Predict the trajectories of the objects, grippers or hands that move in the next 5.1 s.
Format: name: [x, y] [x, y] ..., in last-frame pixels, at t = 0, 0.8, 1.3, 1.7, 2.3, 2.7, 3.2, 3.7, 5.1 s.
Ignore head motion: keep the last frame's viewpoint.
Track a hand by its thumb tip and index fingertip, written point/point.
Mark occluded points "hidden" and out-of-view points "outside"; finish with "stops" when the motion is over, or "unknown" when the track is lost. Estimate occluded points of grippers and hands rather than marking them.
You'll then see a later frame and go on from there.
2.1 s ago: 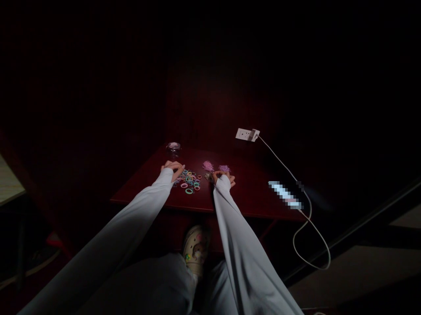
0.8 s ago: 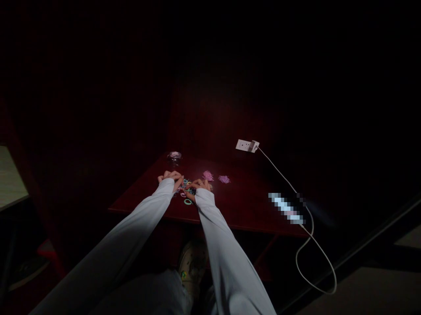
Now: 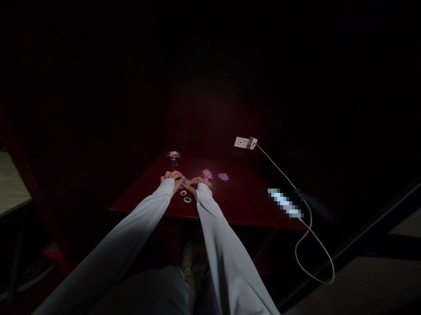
small yellow hair tie: [184, 184] [190, 180] [197, 177] [209, 182] hidden hidden hidden hidden hidden
right hand: [185, 185]/[186, 187] [190, 179]/[188, 182] [198, 177]/[197, 179] [212, 181]/[212, 183] [190, 184]/[190, 182] [208, 175]/[207, 176] [212, 178]/[212, 181] [189, 187]/[190, 181] [183, 181]/[184, 181]

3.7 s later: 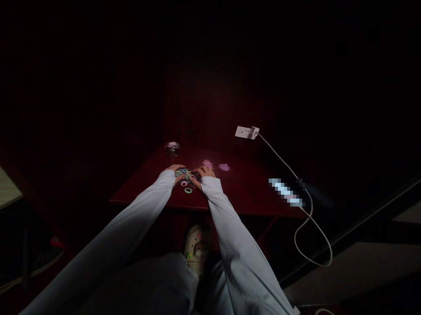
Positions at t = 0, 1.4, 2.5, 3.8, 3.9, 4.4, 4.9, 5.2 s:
left hand: [183, 175]/[186, 169] [186, 165]/[188, 166] [187, 164]/[185, 165] [184, 174]/[177, 178] [182, 175]/[177, 178] [180, 166]/[179, 174] [185, 169]/[184, 177] [183, 167]/[180, 176]

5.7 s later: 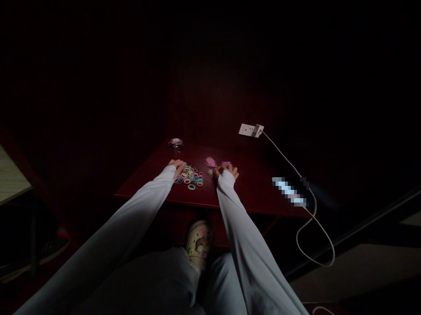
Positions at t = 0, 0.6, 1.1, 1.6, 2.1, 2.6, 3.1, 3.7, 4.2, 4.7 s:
small yellow hair tie: hidden [191, 170] [196, 166] [215, 172] hidden hidden hidden hidden hidden hidden
small yellow hair tie: hidden hidden hidden hidden hidden [191, 173] [191, 173] [214, 169] hidden hidden
left hand: [184, 163]/[182, 172] [188, 169]/[187, 176] [188, 169]/[187, 174] [189, 168]/[186, 174] [189, 169]/[188, 176] [189, 169]/[187, 177] [189, 170]/[189, 175] [178, 156]/[182, 165] [169, 154]/[175, 164] [180, 165]/[181, 170]
right hand: [216, 169]/[216, 170] [191, 168]/[190, 170] [197, 165]/[196, 167] [217, 167]/[217, 168] [191, 172]/[189, 168] [190, 171]/[190, 173] [190, 172]/[190, 172] [215, 166]/[214, 166] [182, 173]/[181, 169] [181, 174]/[180, 172]

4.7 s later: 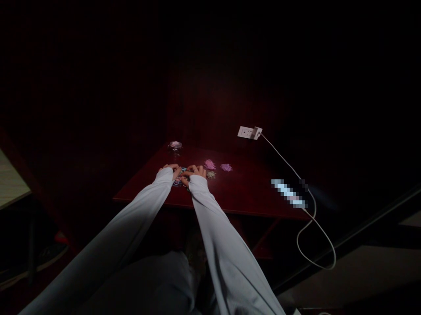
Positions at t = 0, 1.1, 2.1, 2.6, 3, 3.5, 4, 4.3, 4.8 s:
small yellow hair tie: hidden hidden hidden [186, 169] [198, 165] [213, 173] hidden hidden hidden
right hand: [179, 176]/[179, 175] [186, 170]/[185, 172] [182, 172]/[181, 176] [186, 167]/[185, 170] [200, 164]/[198, 165] [215, 170]/[214, 171] [193, 172]/[193, 172] [189, 168]/[188, 170] [194, 167]/[192, 168]

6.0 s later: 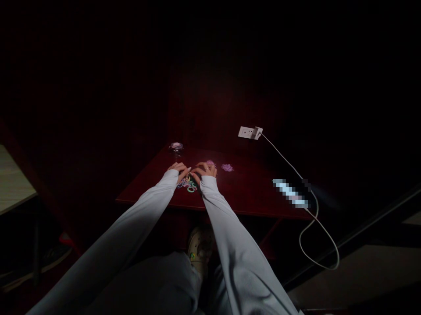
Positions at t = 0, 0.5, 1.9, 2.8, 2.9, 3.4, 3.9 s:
small yellow hair tie: hidden hidden [192, 174] [191, 173] [192, 172] [213, 175] hidden
left hand: [190, 168]/[185, 176] [182, 162]/[181, 172] [189, 170]/[188, 176] [190, 170]/[186, 177] [190, 170]/[186, 177] [185, 167]/[185, 170] [179, 164]/[183, 166]
right hand: [192, 172]/[190, 172] [216, 171]/[217, 171] [192, 175]/[192, 176] [192, 173]/[190, 175] [192, 173]/[191, 174] [224, 168]/[223, 170] [207, 173]/[207, 170]

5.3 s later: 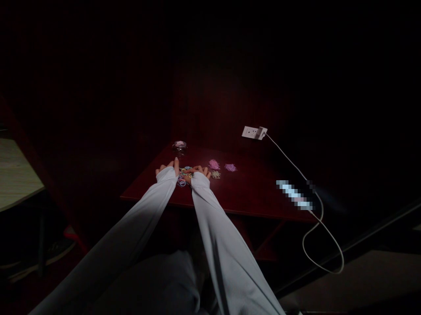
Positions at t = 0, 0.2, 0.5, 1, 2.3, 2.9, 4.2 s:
right hand: [182, 174]/[183, 173] [182, 173]/[184, 173] [183, 173]/[184, 174] [184, 171]/[184, 174] [189, 169]/[188, 170] stops

